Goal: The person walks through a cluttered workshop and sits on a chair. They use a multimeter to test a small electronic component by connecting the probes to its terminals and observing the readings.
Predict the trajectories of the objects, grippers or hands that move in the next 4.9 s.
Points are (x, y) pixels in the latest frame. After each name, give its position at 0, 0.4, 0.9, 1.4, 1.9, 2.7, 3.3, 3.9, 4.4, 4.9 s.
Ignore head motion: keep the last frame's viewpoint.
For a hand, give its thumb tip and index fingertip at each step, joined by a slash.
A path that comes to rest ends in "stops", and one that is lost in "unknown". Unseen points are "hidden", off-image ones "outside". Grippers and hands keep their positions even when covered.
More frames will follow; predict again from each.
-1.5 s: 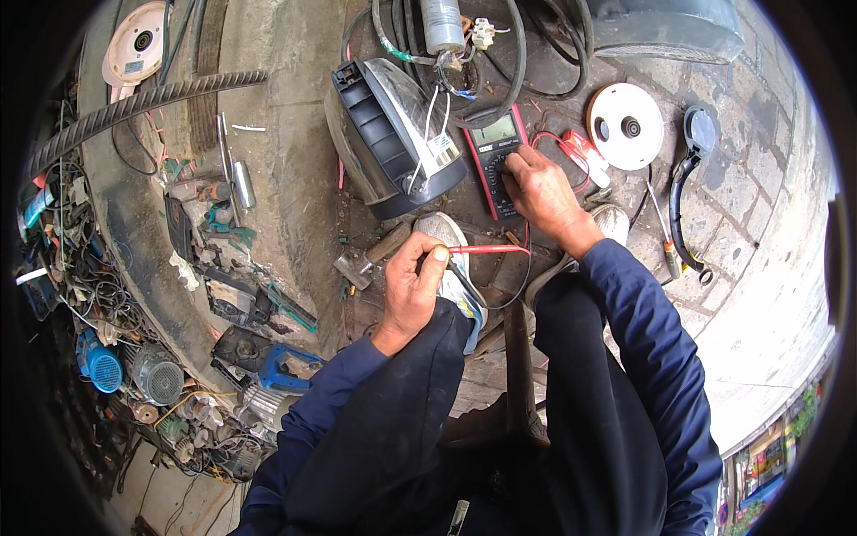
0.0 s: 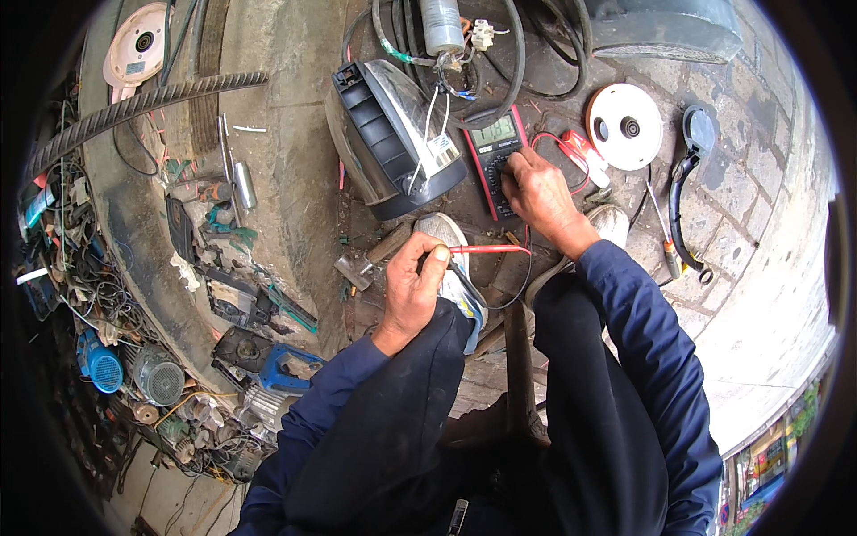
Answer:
right hand: (511, 178)/(515, 172) (512, 178)/(516, 172) (511, 179)/(516, 172) (511, 180)/(516, 173) (519, 184)/(515, 175) (513, 181)/(515, 173) (512, 181)/(515, 171) (480, 241)/(485, 239) (489, 241)/(492, 243) (487, 254)/(491, 248)

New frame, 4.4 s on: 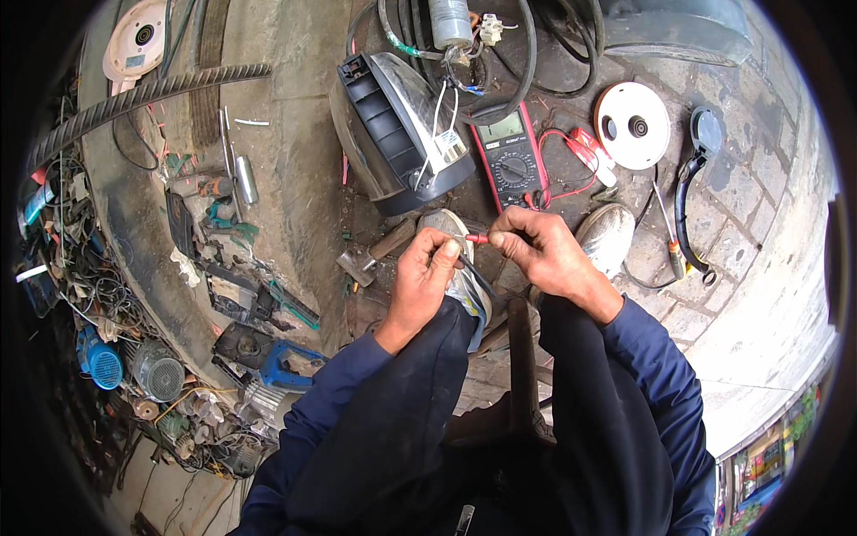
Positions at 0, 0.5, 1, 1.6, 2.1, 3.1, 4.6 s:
red multimeter probe: (485, 240) (482, 250) (481, 251) (471, 249) (479, 236) (478, 252) (498, 265)
black multimeter probe: (478, 276) (484, 281) (484, 280) (478, 269) (465, 278) (460, 283) (465, 288)
left hand: (454, 244)/(455, 250) (459, 248)/(456, 257) (459, 248)/(456, 263) (446, 231)/(454, 244) (452, 237)/(460, 234) (458, 243)/(459, 259) (467, 246)/(457, 264)
right hand: (496, 239)/(499, 241) (494, 252)/(498, 246) (494, 251)/(500, 245) (480, 255)/(487, 255) (484, 244)/(489, 241) (488, 259)/(493, 254) (530, 198)/(548, 190)

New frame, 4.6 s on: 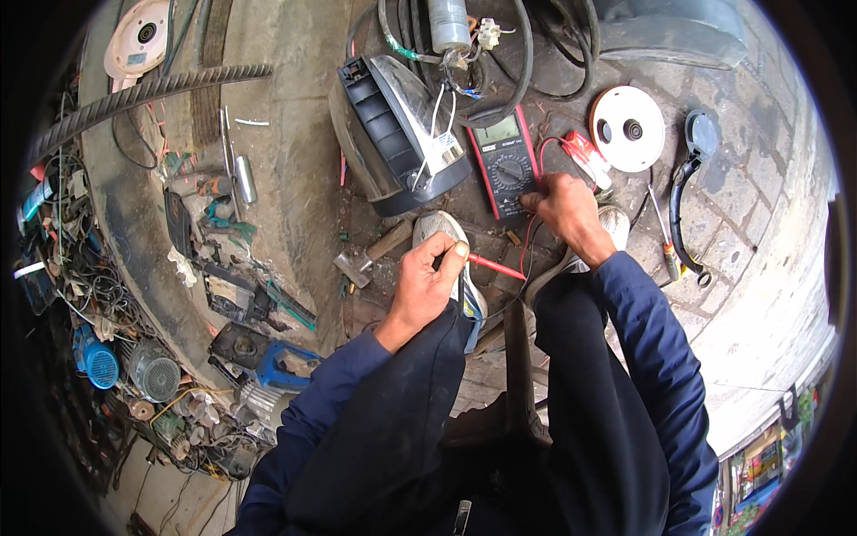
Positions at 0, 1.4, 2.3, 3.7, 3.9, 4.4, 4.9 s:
red multimeter probe: (494, 265) (476, 253) (476, 242) (486, 247) stops
black multimeter probe: (461, 288) (446, 283) (450, 278) (477, 278) (475, 278) (471, 286) (469, 288)
left hand: (463, 246)/(453, 264) (435, 236)/(437, 253) (433, 231)/(435, 247) (468, 248)/(473, 247) (471, 250)/(475, 243) (472, 256)/(473, 252) (472, 257)/(473, 251)
right hand: (526, 200)/(543, 192) (514, 269)/(516, 261) (482, 307)/(490, 296) (492, 258)/(500, 253) stops

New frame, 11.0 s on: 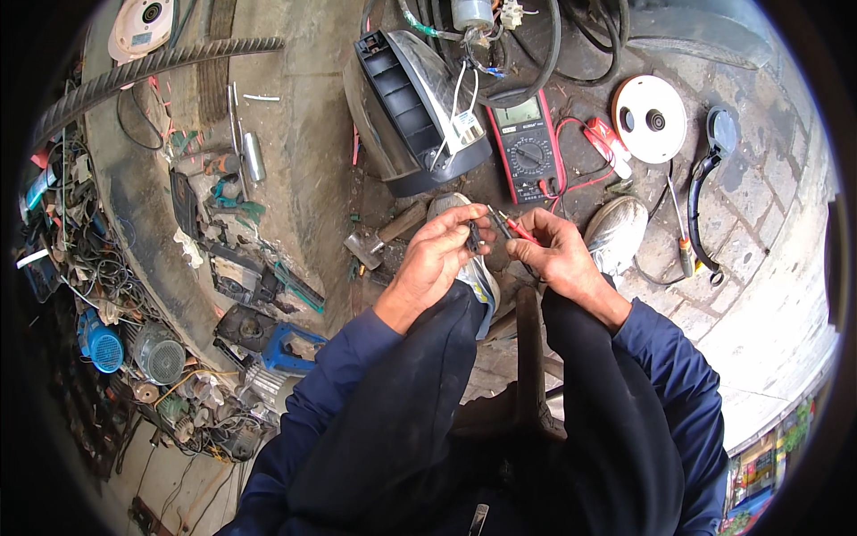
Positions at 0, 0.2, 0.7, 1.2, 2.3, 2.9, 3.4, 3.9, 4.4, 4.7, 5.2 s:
red multimeter probe: (522, 232) (523, 239) (524, 242) (514, 244) (529, 216) (546, 217) stops
black multimeter probe: (508, 233) (507, 242) (506, 249) (508, 263) (532, 236) (542, 234) stops
small black electronic component: (474, 236) (474, 233) (477, 255) (479, 259) (482, 239) (473, 234) (482, 225) (488, 226) (492, 230) stops
left hand: (466, 225)/(483, 211) (467, 226)/(480, 210) (477, 238)/(488, 226) (486, 244)/(494, 236) (481, 216)/(488, 219) (464, 214)/(469, 213) (469, 227)/(472, 216) (472, 231)/(470, 220) (473, 234)/(471, 223) stops
right hand: (510, 246)/(517, 244) (513, 254)/(518, 250) (512, 258)/(519, 257) (510, 253)/(517, 253) (509, 216)/(497, 215) (529, 214)/(520, 213) (532, 209)/(524, 208) (532, 209)/(522, 207) (526, 210)/(520, 212) stops

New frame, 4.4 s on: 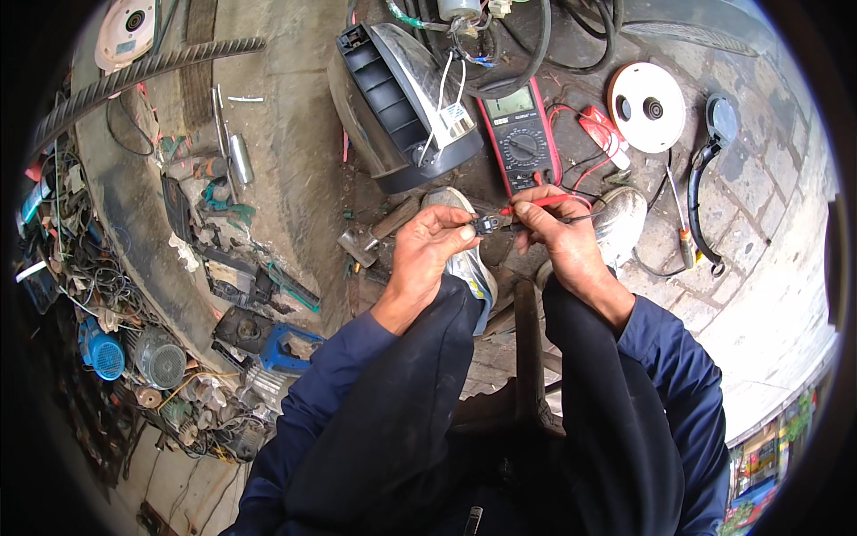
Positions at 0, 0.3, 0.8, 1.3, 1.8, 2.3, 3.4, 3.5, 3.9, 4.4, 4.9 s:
left hand: (467, 230)/(464, 218) (468, 230)/(465, 219) (470, 232)/(467, 220) (474, 234)/(471, 218) (474, 231)/(473, 216) (472, 236)/(478, 221) stops

